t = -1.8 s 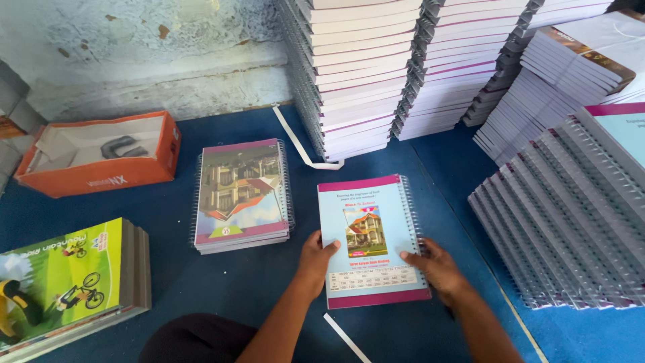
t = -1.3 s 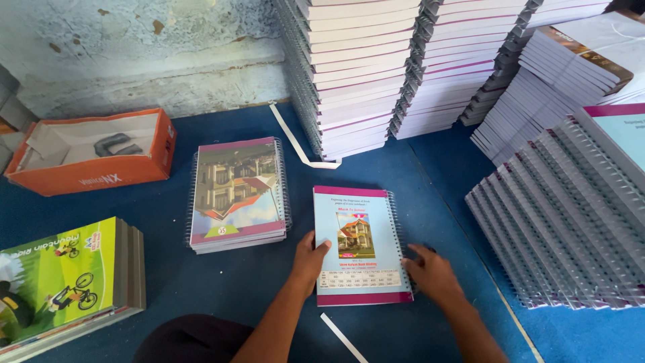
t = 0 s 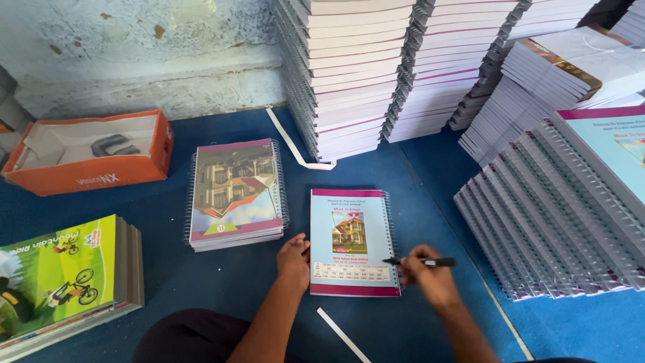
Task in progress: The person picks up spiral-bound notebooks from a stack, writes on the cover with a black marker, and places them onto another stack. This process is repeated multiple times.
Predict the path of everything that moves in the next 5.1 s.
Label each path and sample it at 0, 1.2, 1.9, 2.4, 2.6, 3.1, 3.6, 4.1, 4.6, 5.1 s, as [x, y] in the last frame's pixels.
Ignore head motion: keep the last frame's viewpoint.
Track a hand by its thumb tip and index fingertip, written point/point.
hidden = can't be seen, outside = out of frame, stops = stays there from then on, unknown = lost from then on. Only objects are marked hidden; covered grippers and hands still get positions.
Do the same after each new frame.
black marker: [421, 262] [397, 274] [397, 275] [396, 275] [398, 273] [442, 249] [423, 257] [424, 264] stops
left hand: [303, 240]/[304, 234] [322, 254]/[316, 232] [323, 255]/[315, 233] [322, 255]/[315, 233] [322, 254]/[315, 233] [323, 255]/[315, 234] [326, 253]/[309, 230] [331, 243]/[330, 237] [338, 244]/[327, 234] [341, 242]/[329, 228]
right hand: [409, 258]/[407, 261] [382, 271]/[375, 270] [382, 274]/[374, 272] [380, 274]/[374, 272] [382, 273]/[374, 271] [423, 251]/[427, 268] [412, 272]/[423, 283] [413, 260]/[422, 264] [403, 263]/[410, 255] [401, 262]/[406, 255]

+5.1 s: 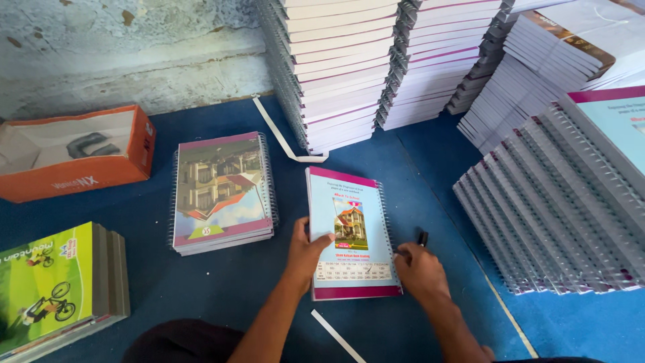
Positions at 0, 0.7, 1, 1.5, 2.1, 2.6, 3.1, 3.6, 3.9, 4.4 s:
spiral notebook with blue and magenta cover: [352, 235] [362, 219] [376, 243] [364, 261] [407, 238] [574, 201] outside outside outside outside
left hand: [332, 236]/[321, 221] [350, 221]/[348, 192] [352, 230]/[370, 204] [352, 239]/[371, 213] [323, 233]/[310, 224] [444, 203]/[437, 186] outside/[627, 137] outside/[637, 146] outside/[630, 151] [640, 154]/[604, 150]
right hand: [396, 255]/[402, 247] [435, 227]/[433, 217] [424, 236]/[433, 211] [380, 258]/[383, 242] [434, 238]/[424, 223] [606, 175]/[600, 171] outside outside outside outside

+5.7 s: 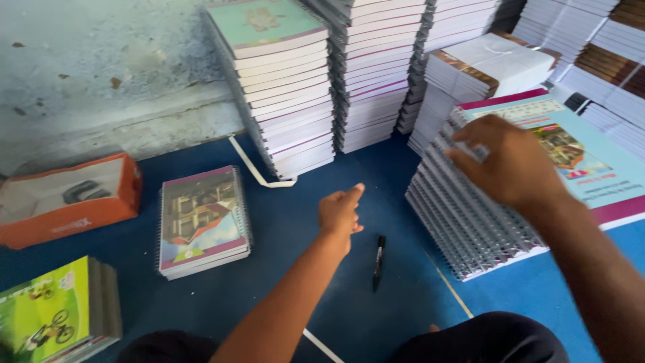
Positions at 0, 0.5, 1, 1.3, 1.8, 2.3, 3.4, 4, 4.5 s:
spiral notebook with blue and magenta cover: [203, 218] [203, 218] [203, 218] [203, 218] [197, 213] [198, 215] [231, 235] [258, 250] [249, 260]
left hand: [363, 186]/[358, 204] [275, 242]/[272, 240] [218, 247]/[213, 240] [176, 245]/[172, 241] [175, 242]/[152, 243] [177, 245]/[154, 246] [199, 243]/[207, 241] [203, 241]/[209, 245] [196, 232]/[210, 243]
right hand: [451, 154]/[457, 140] [355, 233]/[356, 222] [338, 269]/[338, 255] [332, 267]/[332, 252] [275, 254]/[282, 245] [240, 231]/[247, 231] [274, 251]/[270, 255] [292, 257]/[298, 217] [283, 263]/[274, 234]

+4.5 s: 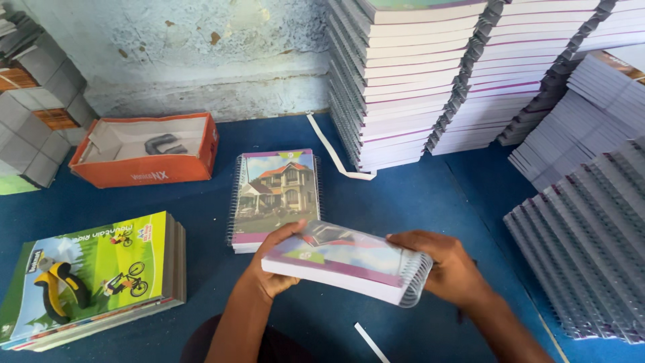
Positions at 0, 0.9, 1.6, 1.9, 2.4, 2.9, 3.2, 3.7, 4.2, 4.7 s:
spiral notebook with blue and magenta cover: [348, 260] [414, 249] [394, 261] stops
black marker: [461, 315] [461, 315] [461, 315] [461, 315] [472, 283] [483, 267] [482, 290] [446, 299] [440, 299] [438, 300]
left hand: [296, 217]/[308, 232] [369, 279]/[368, 254] [362, 283]/[356, 268] [361, 282]/[355, 273] [358, 280]/[350, 274] [360, 281]/[350, 272] [358, 280]/[347, 271] [358, 281]/[341, 262] stops
right hand: [393, 275]/[388, 240] [446, 249]/[448, 242] [418, 255]/[429, 248] [444, 253]/[450, 252] [458, 288]/[474, 305] [477, 282]/[482, 283] [461, 280]/[460, 281] [420, 296]/[415, 290] [412, 297]/[409, 296] [411, 297]/[408, 294]

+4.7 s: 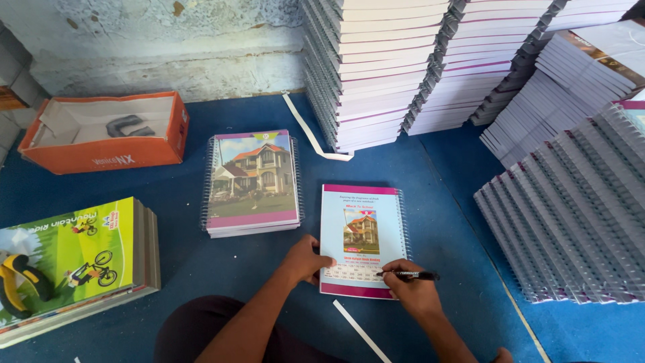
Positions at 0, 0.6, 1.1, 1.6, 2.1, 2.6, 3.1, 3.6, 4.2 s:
spiral notebook with blue and magenta cover: [363, 240] [363, 240] [363, 240] [363, 240] [365, 241] [366, 239] [365, 240] [371, 242] [419, 222]
black marker: [409, 275] [412, 272] [459, 257] [441, 256] [439, 262] [443, 248] stops
left hand: [334, 262]/[321, 246] [333, 262]/[320, 245] [334, 262]/[321, 245] [334, 263]/[320, 245] [334, 258]/[323, 243] [336, 256]/[330, 240] [339, 245]/[333, 234] [341, 241]/[337, 227] [369, 230]/[373, 218]
right hand: [385, 274]/[382, 271] [390, 270]/[387, 269] [430, 250]/[430, 251] [430, 271]/[439, 283] [424, 275]/[442, 287] [403, 263]/[413, 250] [400, 265]/[411, 252] [404, 247]/[396, 248] [467, 232]/[464, 210]

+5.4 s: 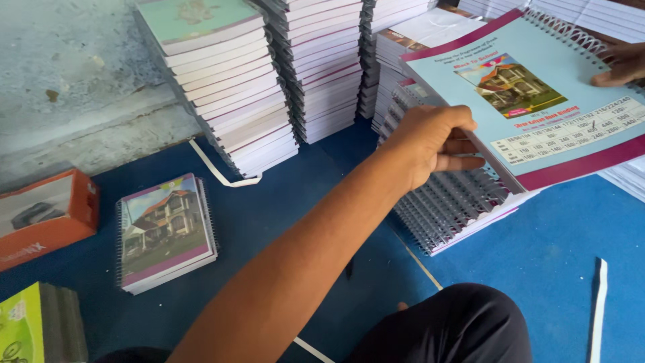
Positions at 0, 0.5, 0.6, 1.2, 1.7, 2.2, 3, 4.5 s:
spiral notebook with blue and magenta cover: [529, 96] [518, 104] [517, 112] [507, 114] [507, 115] [506, 111] [474, 112] [474, 112]
left hand: [474, 120]/[479, 124] [480, 129]/[477, 127] [481, 131]/[478, 130] [470, 137]/[452, 118] [543, 167]/[442, 154] [539, 166]/[442, 154] [313, 208]/[318, 204] [139, 257]/[123, 270]
right hand: [573, 88]/[569, 79] [565, 98]/[562, 88] [562, 101]/[559, 90] [558, 106]/[565, 97] [551, 113]/[564, 99] [539, 114]/[556, 99] [363, 147]/[372, 124] [306, 251]/[306, 229]

